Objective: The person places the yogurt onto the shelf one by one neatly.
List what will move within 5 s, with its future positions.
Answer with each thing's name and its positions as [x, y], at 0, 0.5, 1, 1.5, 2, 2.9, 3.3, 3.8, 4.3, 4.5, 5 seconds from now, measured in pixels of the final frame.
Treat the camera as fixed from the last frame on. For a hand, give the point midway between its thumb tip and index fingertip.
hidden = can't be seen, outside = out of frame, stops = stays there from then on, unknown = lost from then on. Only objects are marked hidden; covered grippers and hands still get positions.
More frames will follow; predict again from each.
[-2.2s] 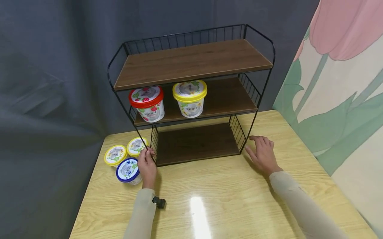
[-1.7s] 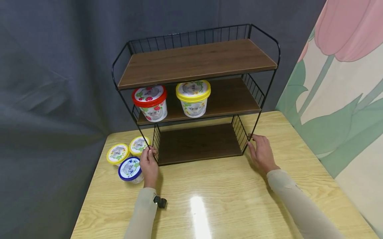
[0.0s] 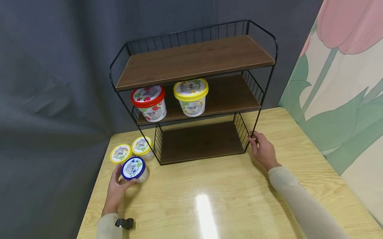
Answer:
small yogurt cup with blue lid: [135, 170] [139, 173] [141, 173] [146, 175] [163, 173] [202, 145] [217, 137] [233, 139] stops
left hand: [131, 171] [137, 174] [138, 174] [146, 175] [163, 173] [202, 144] [218, 136] [233, 137] [236, 140] [235, 139] [227, 144]

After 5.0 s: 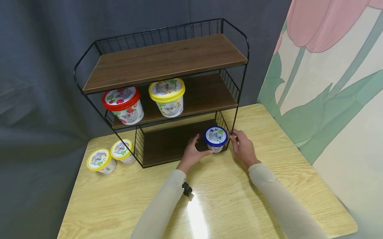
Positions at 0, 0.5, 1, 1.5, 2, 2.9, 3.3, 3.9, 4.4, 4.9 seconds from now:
small yogurt cup with yellow lid: [101, 161] [101, 161] [101, 161] [101, 161] [101, 161] [101, 166] [101, 166] [100, 168] stops
left hand: [209, 142] [178, 162] [150, 180] [137, 171] [105, 163] [103, 167] [98, 167] [99, 169] [104, 167] [103, 166]

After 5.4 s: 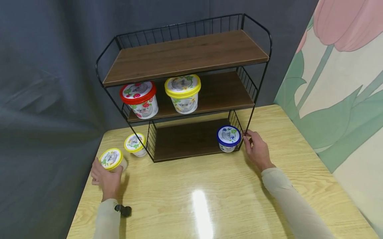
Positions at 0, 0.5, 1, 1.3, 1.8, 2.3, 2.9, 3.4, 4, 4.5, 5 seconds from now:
small yogurt cup with yellow lid: [113, 161] [111, 160] [110, 160] [111, 159] [112, 159] [112, 159] [119, 165] [128, 169] [144, 169] [163, 167] [175, 162]
left hand: [113, 161] [112, 158] [111, 161] [109, 160] [112, 159] [114, 160] [122, 165] [131, 168] [148, 170] [166, 168] [179, 162]

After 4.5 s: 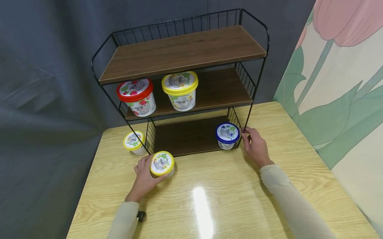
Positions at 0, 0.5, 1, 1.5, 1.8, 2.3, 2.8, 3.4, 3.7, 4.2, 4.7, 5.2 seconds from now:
small yogurt cup with yellow lid: [162, 165] [174, 160] [189, 144] [193, 142] [197, 141] stops
left hand: [165, 165] [178, 159] [191, 144] [197, 140] [199, 140] [199, 138] [194, 140] [190, 165] [181, 169] [143, 162] [134, 150] [138, 144]

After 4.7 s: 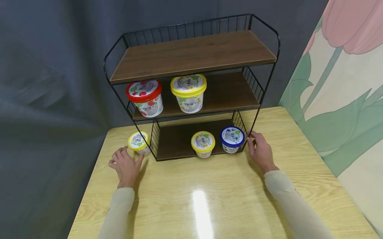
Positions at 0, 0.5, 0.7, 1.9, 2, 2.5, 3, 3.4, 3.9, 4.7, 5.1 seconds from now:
small yogurt cup with yellow lid: [139, 143] [139, 143] [139, 142] [138, 151] stops
left hand: [139, 150] [142, 145] [142, 143] [140, 151] [140, 151] [138, 151] [141, 151] [140, 150] [141, 151] stops

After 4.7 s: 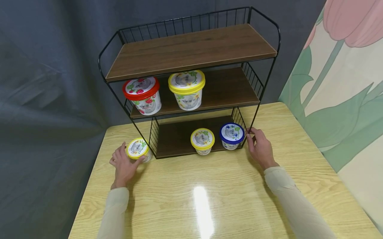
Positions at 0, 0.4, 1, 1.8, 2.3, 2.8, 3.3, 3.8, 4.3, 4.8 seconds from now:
small yogurt cup with yellow lid: [139, 149] [140, 149] [140, 150] [140, 157] [144, 163] [153, 164] [167, 156] [173, 148] [174, 144] [175, 143]
left hand: [139, 150] [141, 151] [142, 151] [141, 158] [145, 164] [155, 165] [169, 157] [175, 149] [176, 144] [177, 144]

